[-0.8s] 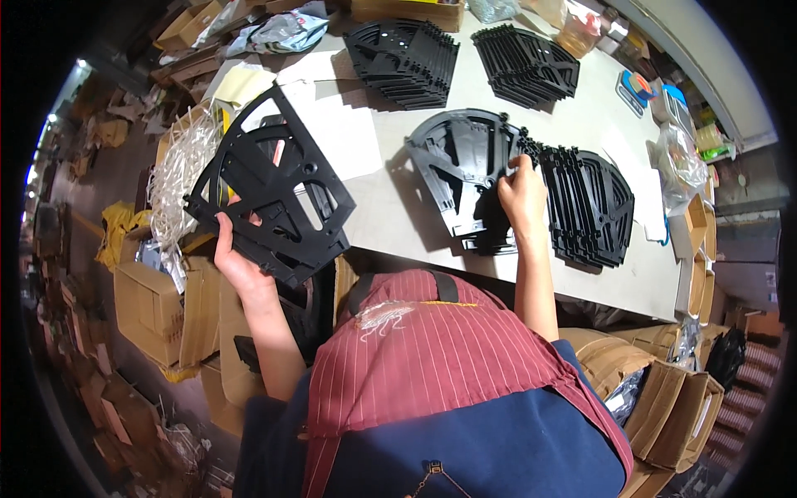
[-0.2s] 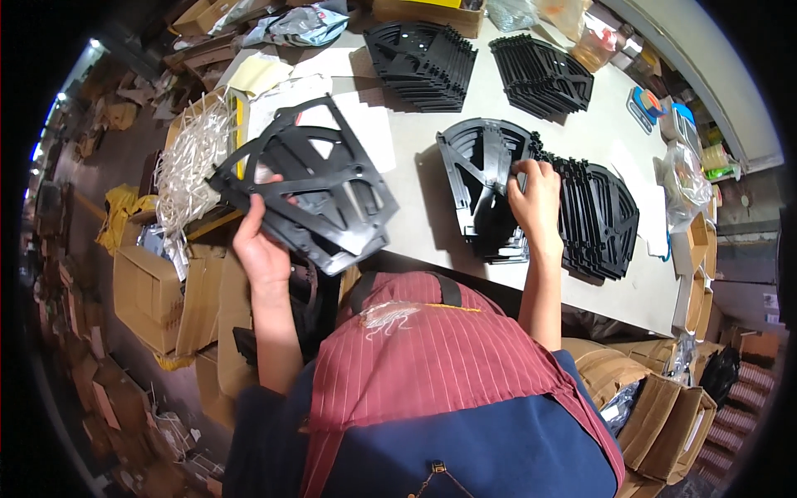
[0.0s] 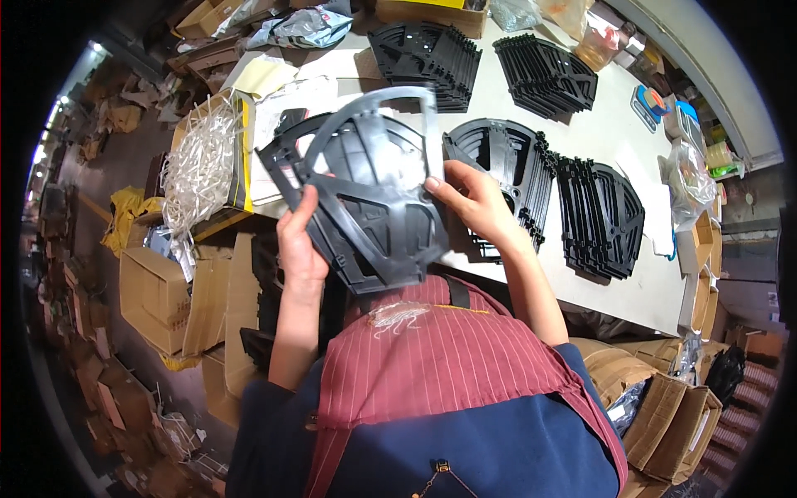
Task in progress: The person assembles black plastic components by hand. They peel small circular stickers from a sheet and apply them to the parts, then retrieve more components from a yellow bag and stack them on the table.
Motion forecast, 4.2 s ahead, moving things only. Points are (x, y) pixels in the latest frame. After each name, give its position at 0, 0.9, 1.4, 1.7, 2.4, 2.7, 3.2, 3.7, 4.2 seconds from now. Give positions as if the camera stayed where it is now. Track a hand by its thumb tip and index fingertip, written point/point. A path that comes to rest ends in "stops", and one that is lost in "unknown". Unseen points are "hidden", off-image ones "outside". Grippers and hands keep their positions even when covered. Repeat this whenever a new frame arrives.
black fan-shaped plastic frame: (371, 193) (398, 173) (650, 168) (620, 214) stops
black fan-shaped plastic frame: (349, 202) (376, 179) (314, 198) (350, 188) (525, 147) (502, 165) (482, 174) (489, 178) (485, 172)
left hand: (309, 189)/(324, 179) (337, 183)/(363, 168) (250, 199)/(278, 184) (279, 166)/(313, 160) (536, 180)/(549, 143) (452, 141)/(448, 122) (447, 194)/(439, 177) (444, 190)/(445, 183) (459, 186)/(446, 171)
right hand: (433, 184)/(437, 175) (375, 226)/(381, 182) (617, 165)/(631, 153) (603, 212)/(619, 203) (594, 222)/(540, 137) (526, 176)/(531, 168) (522, 190)/(533, 180) (540, 186)/(544, 167) (521, 188)/(530, 182)

